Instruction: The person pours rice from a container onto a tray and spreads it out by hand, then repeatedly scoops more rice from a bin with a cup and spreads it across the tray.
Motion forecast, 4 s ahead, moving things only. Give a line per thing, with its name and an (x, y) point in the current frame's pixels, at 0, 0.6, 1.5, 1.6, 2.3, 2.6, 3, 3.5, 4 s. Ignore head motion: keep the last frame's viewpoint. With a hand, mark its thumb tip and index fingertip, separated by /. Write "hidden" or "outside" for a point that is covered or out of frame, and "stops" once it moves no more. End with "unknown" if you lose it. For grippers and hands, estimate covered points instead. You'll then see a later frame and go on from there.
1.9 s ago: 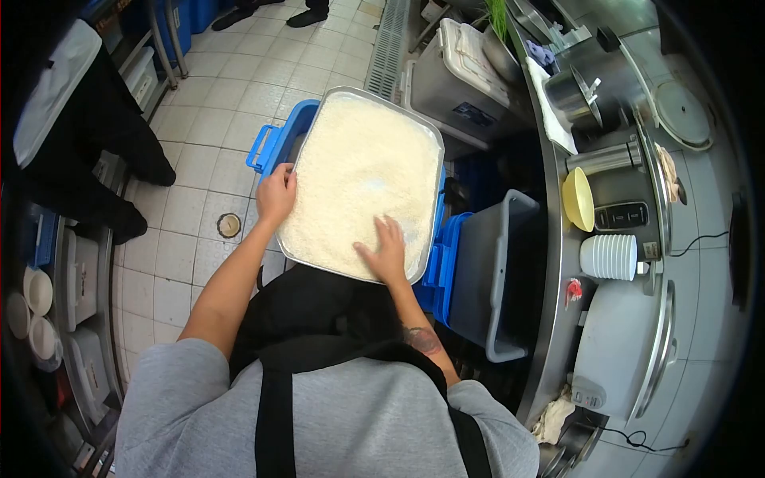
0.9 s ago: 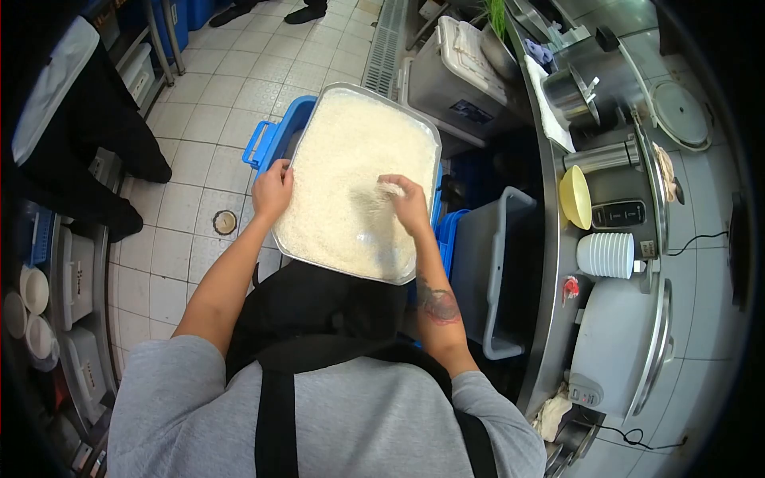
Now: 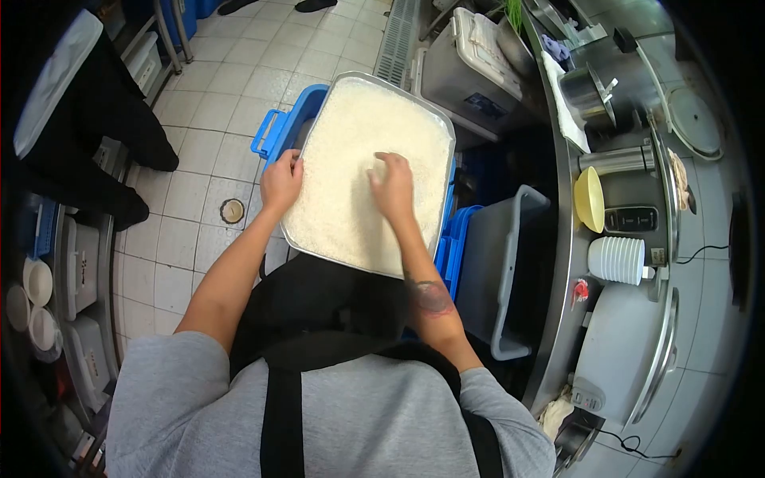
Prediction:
right hand: (373, 175)/(378, 155) (368, 165)/(376, 147) (345, 210)/(355, 187) (328, 231)/(327, 207) (370, 193)/(372, 188) (425, 150)/(406, 167) (371, 245)/(391, 210) (357, 171)/(372, 152) (378, 203)/(379, 189)

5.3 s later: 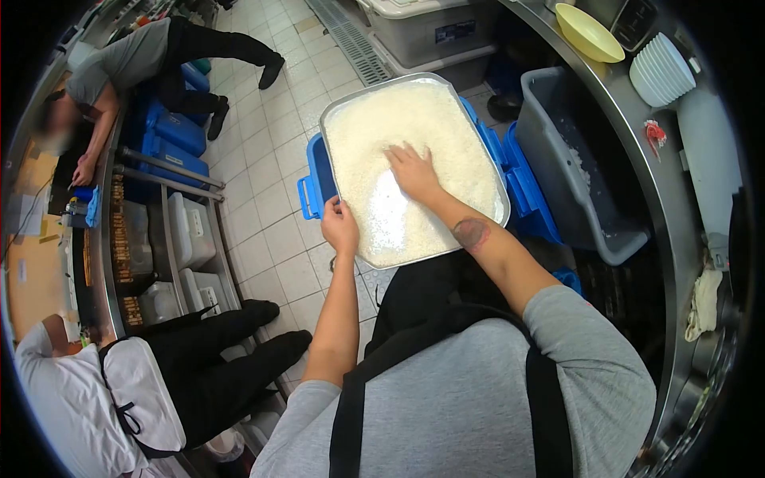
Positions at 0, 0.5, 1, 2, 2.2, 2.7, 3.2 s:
right hand: (396, 170)/(388, 154) (396, 169)/(407, 170) (393, 157)/(401, 167) (384, 223)/(379, 204) (409, 205)/(402, 204) (425, 178)/(416, 167) (433, 210)/(441, 178)

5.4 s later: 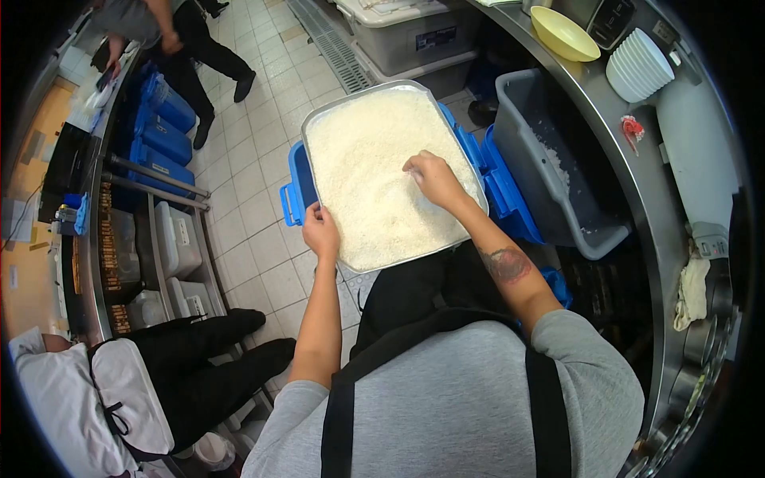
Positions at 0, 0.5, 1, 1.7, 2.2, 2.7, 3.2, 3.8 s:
right hand: (412, 176)/(408, 173) (388, 191)/(384, 187) (415, 187)/(413, 181) (389, 224)/(381, 210) (383, 155)/(388, 141) (393, 184)/(384, 178) (412, 167)/(416, 153) (406, 206)/(406, 197)

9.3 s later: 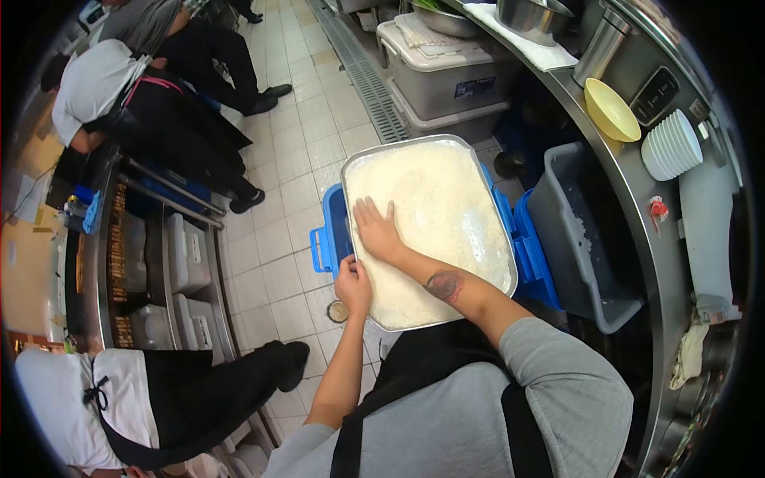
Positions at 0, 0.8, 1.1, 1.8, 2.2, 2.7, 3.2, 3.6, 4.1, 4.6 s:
right hand: (358, 228)/(358, 205) (433, 221)/(421, 210) (425, 214)/(418, 192) (413, 217)/(407, 204) (432, 252)/(421, 244) (448, 242)/(445, 227) (421, 297)/(416, 268) (417, 237)/(413, 221) (448, 246)/(436, 237) (453, 239)/(459, 218)

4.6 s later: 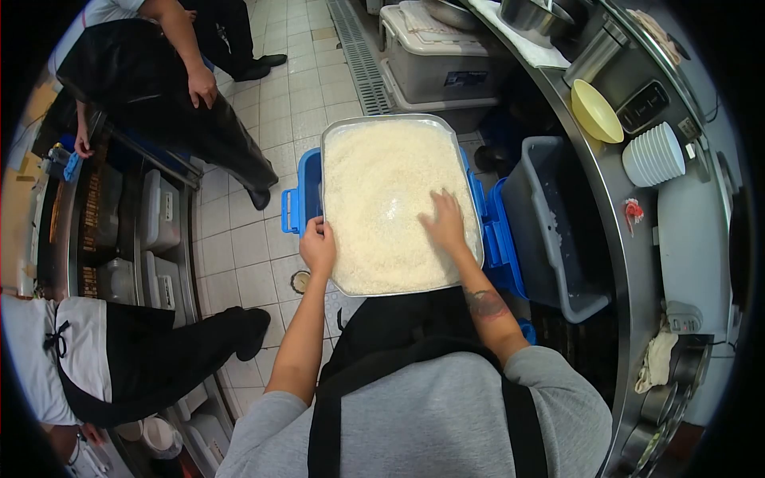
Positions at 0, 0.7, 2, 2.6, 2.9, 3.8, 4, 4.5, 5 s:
right hand: (424, 214)/(432, 194) (416, 180)/(414, 163) (371, 239)/(366, 220) (416, 162)/(417, 147) (420, 192)/(426, 175) (393, 187)/(399, 171) (390, 207)/(384, 191) (372, 150)/(369, 137) (373, 207)/(365, 196)

